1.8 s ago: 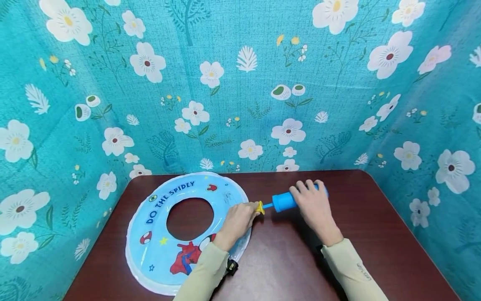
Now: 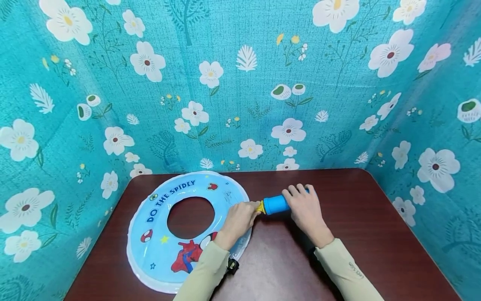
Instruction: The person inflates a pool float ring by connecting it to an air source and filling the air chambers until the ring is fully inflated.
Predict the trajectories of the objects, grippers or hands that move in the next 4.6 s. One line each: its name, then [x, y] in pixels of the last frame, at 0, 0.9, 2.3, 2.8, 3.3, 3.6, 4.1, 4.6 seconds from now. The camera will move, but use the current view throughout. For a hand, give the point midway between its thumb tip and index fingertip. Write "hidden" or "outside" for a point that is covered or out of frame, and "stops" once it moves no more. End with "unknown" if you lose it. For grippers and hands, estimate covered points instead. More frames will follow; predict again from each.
blue hand pump with yellow nozzle: [281, 204] [295, 197] [305, 196] [281, 204] [311, 194] [311, 194] [282, 202] [287, 201]
right hand: [294, 197] [309, 191] [319, 191] [296, 199] [328, 190] [326, 189] [296, 196] [300, 195]

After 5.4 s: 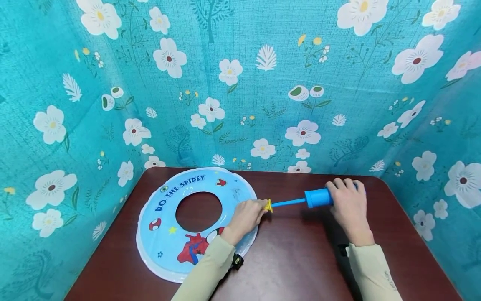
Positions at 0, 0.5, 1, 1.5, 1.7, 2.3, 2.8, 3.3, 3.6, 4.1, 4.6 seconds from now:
blue hand pump with yellow nozzle: [317, 198] [292, 204] [314, 199] [315, 199] [304, 200] [303, 202] [310, 200] [293, 205] [311, 200] [303, 201] [293, 205]
right hand: [333, 195] [306, 201] [332, 195] [333, 195] [322, 196] [319, 198] [326, 196] [307, 201] [330, 197] [320, 197] [307, 201]

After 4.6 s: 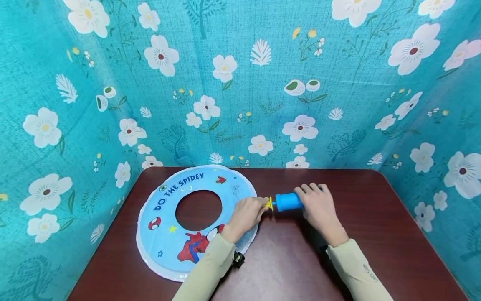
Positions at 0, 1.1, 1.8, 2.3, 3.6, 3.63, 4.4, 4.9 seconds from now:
blue hand pump with yellow nozzle: [292, 201] [289, 201] [316, 192] [287, 201] [286, 202] [286, 202] [314, 192] [290, 199]
right hand: [305, 197] [305, 196] [332, 189] [300, 197] [299, 197] [300, 197] [330, 187] [305, 195]

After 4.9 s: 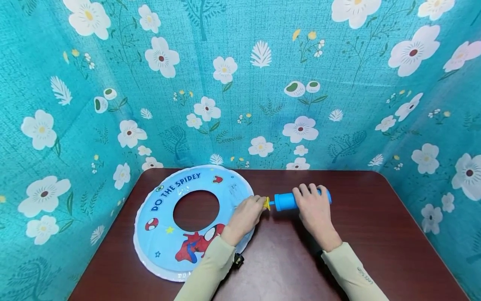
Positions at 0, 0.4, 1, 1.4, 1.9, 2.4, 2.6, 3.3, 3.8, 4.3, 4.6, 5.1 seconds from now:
blue hand pump with yellow nozzle: [290, 201] [308, 196] [290, 200] [294, 199] [320, 193] [312, 194] [298, 198] [313, 194] [302, 196] [300, 198] [316, 194] [289, 202]
right hand: [305, 197] [324, 192] [303, 196] [309, 194] [340, 190] [330, 191] [315, 193] [332, 191] [318, 191] [316, 194] [333, 191] [304, 197]

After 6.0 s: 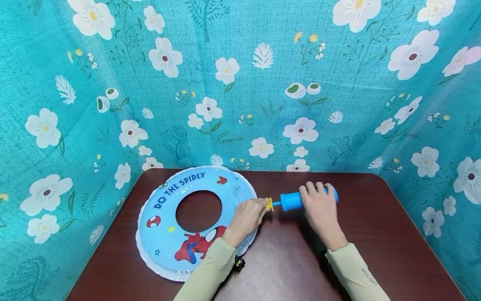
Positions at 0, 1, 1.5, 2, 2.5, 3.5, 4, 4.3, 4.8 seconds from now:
blue hand pump with yellow nozzle: [295, 201] [308, 197] [288, 205] [293, 198] [286, 200] [286, 201] [310, 192] [290, 199] [312, 191]
right hand: [311, 196] [324, 193] [300, 200] [306, 192] [297, 193] [298, 193] [324, 185] [305, 191] [326, 186]

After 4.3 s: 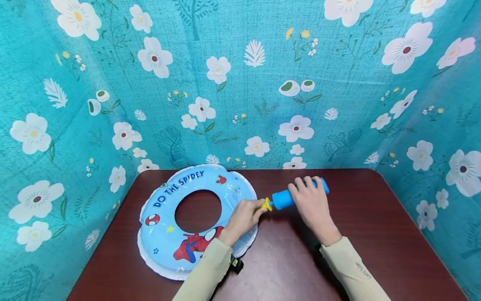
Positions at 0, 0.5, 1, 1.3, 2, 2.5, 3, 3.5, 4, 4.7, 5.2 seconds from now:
blue hand pump with yellow nozzle: [286, 198] [307, 190] [283, 198] [294, 194] [284, 198] [307, 188] [284, 198] [305, 190] [284, 198] [295, 193] [293, 194]
right hand: [301, 190] [322, 185] [295, 190] [308, 187] [296, 192] [321, 184] [296, 192] [318, 186] [296, 194] [309, 186] [308, 190]

